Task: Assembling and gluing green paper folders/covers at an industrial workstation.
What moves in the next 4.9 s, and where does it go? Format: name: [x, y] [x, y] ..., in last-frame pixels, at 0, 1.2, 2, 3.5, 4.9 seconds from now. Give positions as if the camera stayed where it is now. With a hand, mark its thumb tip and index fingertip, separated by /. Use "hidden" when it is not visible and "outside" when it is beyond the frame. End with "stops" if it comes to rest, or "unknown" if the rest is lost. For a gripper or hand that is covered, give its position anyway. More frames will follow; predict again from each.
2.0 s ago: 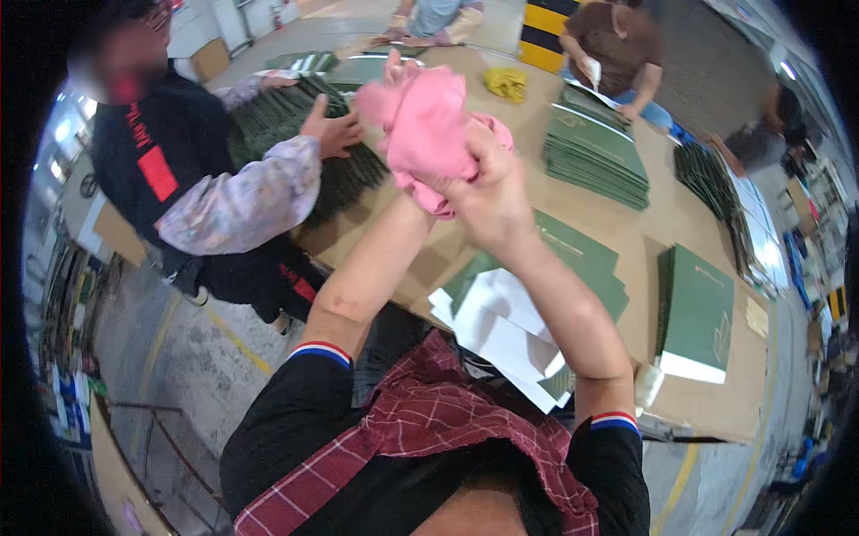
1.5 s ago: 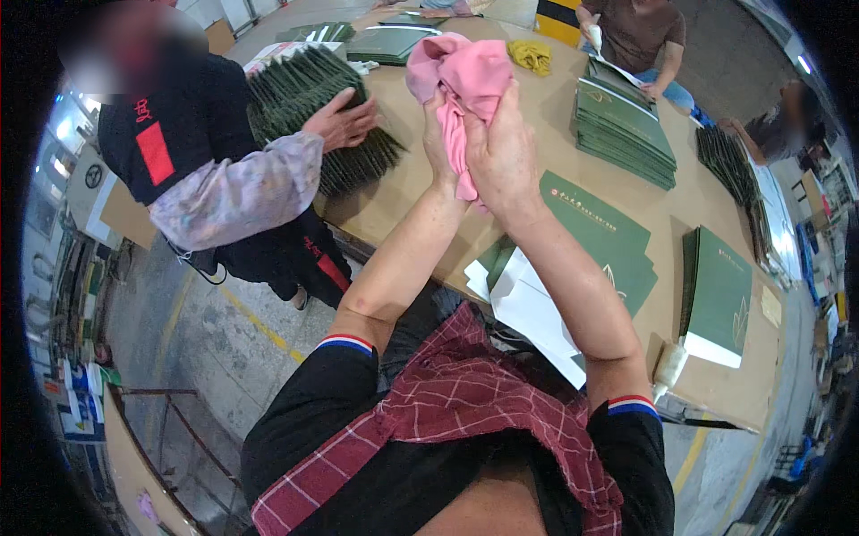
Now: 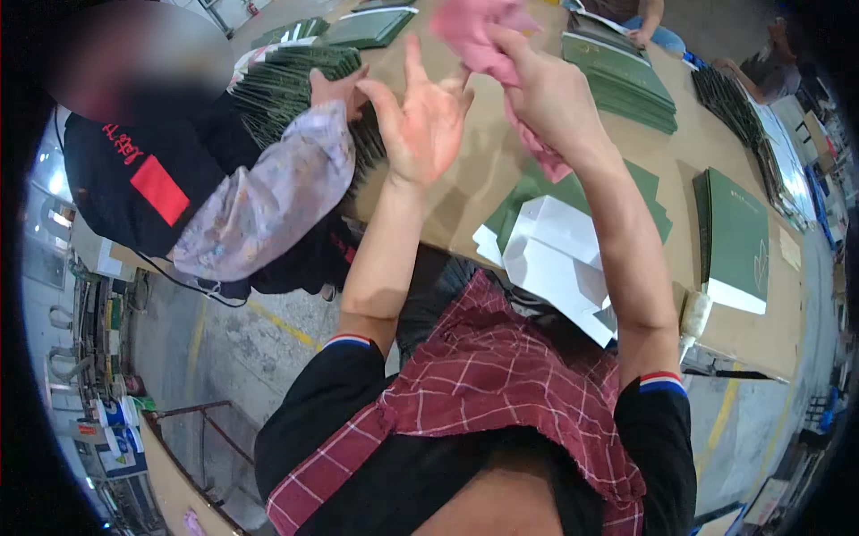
pink cloth: [494, 51] hidden [690, 176] stops
green paper bag with gold print: [574, 228] [574, 228] [576, 225] [568, 252] [570, 244]
left hand: [360, 81]/[422, 33] [538, 156]/[541, 125] [497, 224]/[513, 206] [477, 273]/[504, 244] [534, 268]/[550, 242]

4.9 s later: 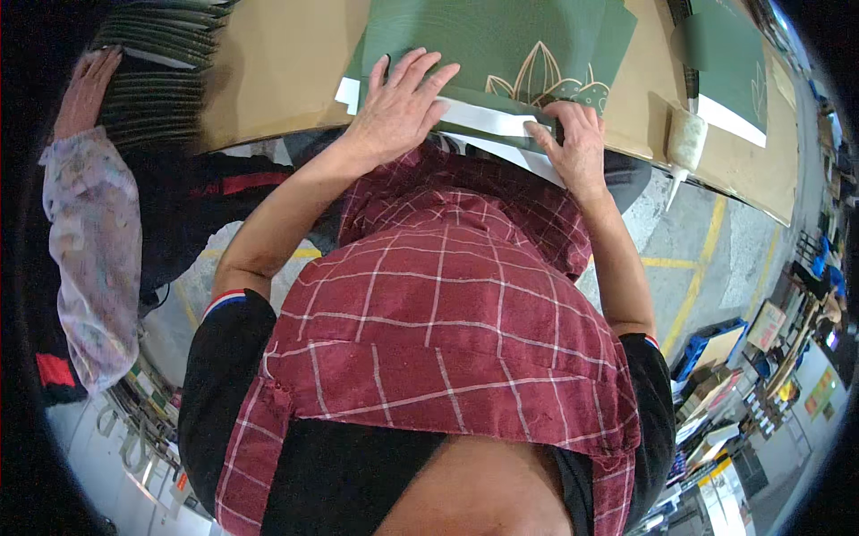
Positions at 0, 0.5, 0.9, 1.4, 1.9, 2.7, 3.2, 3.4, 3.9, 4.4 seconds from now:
green paper bag with gold print: [483, 56] [484, 58] [476, 50] [488, 32] [498, 23] [497, 13] outside outside outside outside
left hand: [439, 102]/[450, 63] [462, 104]/[471, 56] [468, 96]/[486, 55] [481, 71]/[487, 31] [475, 64]/[465, 20] [469, 51]/[447, 13] [400, 50]/[347, 17] [431, 49]/[425, 29] [363, 50]/[453, 56] [395, 63]/[427, 65]
right hand: [533, 128]/[550, 112] [525, 134]/[541, 114] [486, 63]/[487, 39] [480, 59]/[480, 30] [543, 120]/[586, 105] [501, 93]/[505, 80] [545, 27]/[550, 21] [543, 25]/[552, 14] [558, 30]/[565, 18] [603, 43]/[604, 39]

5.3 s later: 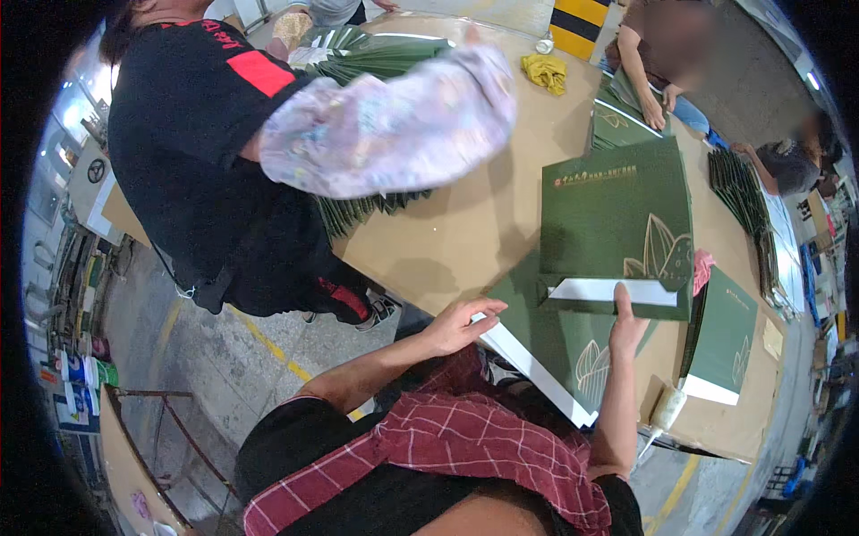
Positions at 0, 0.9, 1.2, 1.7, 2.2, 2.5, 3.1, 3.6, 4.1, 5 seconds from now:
green paper bag with gold print: [617, 230] [487, 35] [407, 58] [393, 75] [390, 75] [388, 78] [370, 96] hidden hidden hidden
left hand: [496, 325]/[504, 311] [437, 276]/[433, 258] [437, 283]/[436, 267] [446, 286]/[443, 268] [446, 287]/[443, 269] [447, 285]/[445, 269] [448, 282]/[447, 266] [446, 275]/[444, 259] [442, 269]/[438, 255] [497, 332]/[499, 293]
right hand: [620, 285]/[629, 279] [510, 67]/[518, 61] [435, 99]/[431, 94] [403, 117]/[401, 100] [415, 130]/[416, 125] [406, 138]/[409, 134] [384, 164]/[391, 164] [376, 173]/[371, 164] [382, 188]/[377, 166] [615, 260]/[622, 248]

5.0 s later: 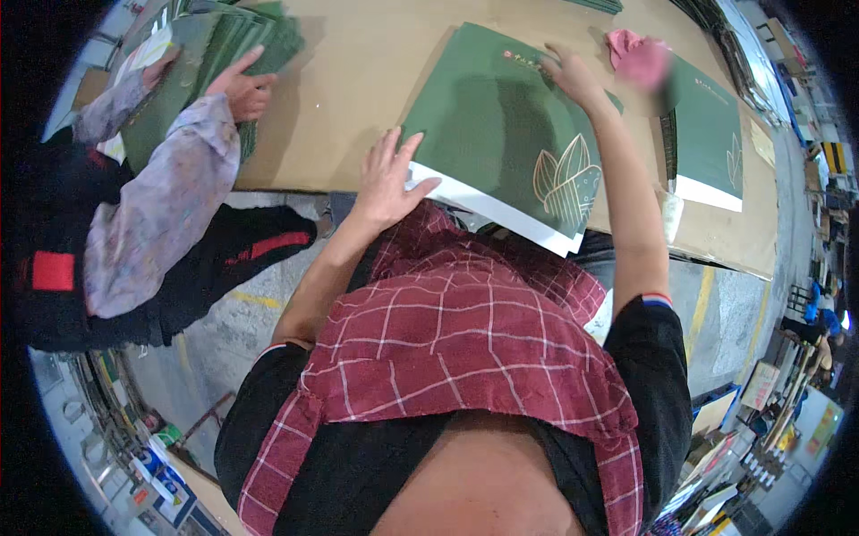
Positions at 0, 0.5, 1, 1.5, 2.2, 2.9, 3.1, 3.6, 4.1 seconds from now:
green paper bag with gold print: [507, 134] [488, 141] [529, 161] [571, 161] [544, 140] [535, 161] [543, 152] [531, 167] [523, 142]
left hand: [429, 179]/[414, 136] [423, 202]/[412, 162] [337, 135]/[387, 99] [465, 205]/[480, 167] [445, 207]/[442, 166] [480, 174]/[469, 138] [517, 192]/[523, 149] [478, 212]/[494, 159] [449, 196]/[484, 129]
right hand: [546, 61]/[550, 47] [500, 38]/[521, 37] [543, 38]/[553, 38] [557, 39]/[571, 42] [432, 134]/[452, 124] [467, 87]/[482, 87] [465, 73]/[472, 51] [483, 72]/[500, 53] [649, 129]/[672, 122]

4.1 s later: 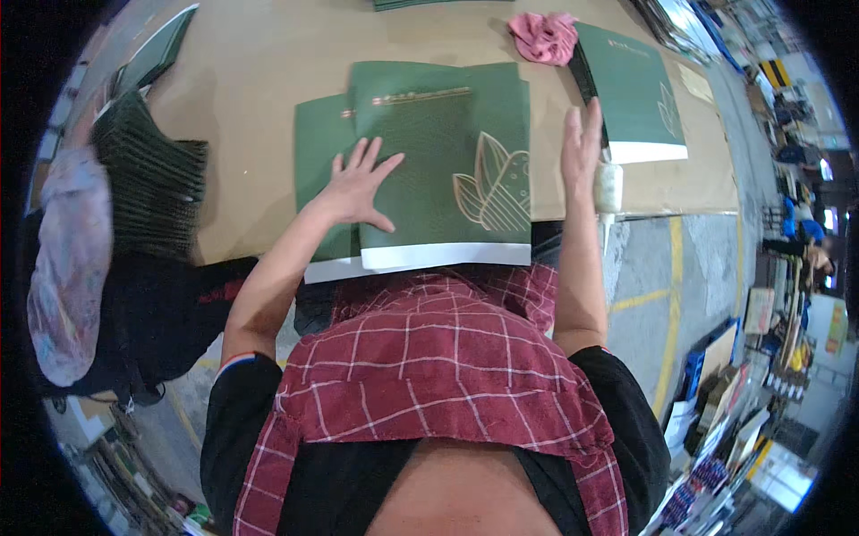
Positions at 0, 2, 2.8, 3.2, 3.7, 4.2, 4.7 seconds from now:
green paper bag with gold print: [440, 163] [438, 181] [437, 175] [437, 173] [433, 149] [437, 145] [432, 136]
left hand: [385, 234]/[403, 158] [363, 290]/[377, 236] [372, 245]/[371, 218] [375, 238]/[365, 199] [468, 209]/[474, 166] [423, 214]/[444, 181] [389, 207]/[408, 172]
right hand: [566, 112]/[590, 97] [510, 255]/[496, 228] [515, 227]/[506, 212] [511, 219]/[507, 202] [493, 206]/[500, 203] [466, 177]/[468, 152] [451, 152]/[465, 121]

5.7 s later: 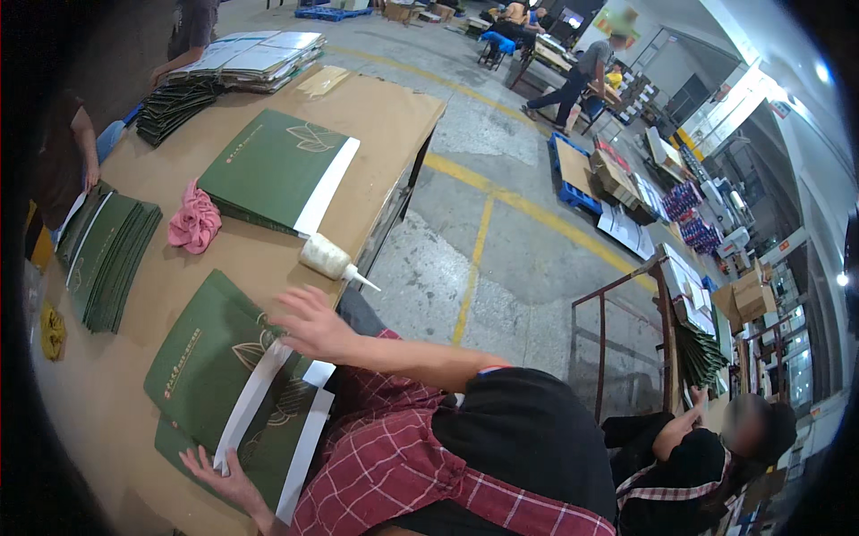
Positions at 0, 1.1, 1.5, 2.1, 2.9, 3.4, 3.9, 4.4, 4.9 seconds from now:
left hand: [223, 451]/[183, 450] [380, 397]/[370, 362] [280, 337]/[288, 308] [521, 453]/[552, 451] [517, 415]/[532, 396] [458, 397]/[435, 384] [458, 398]/[437, 382] [457, 395]/[436, 382] [463, 399]/[443, 385]
right hand: [284, 344]/[274, 322] [362, 381]/[304, 355] [361, 319]/[324, 334] [809, 414]/[808, 436] unknown

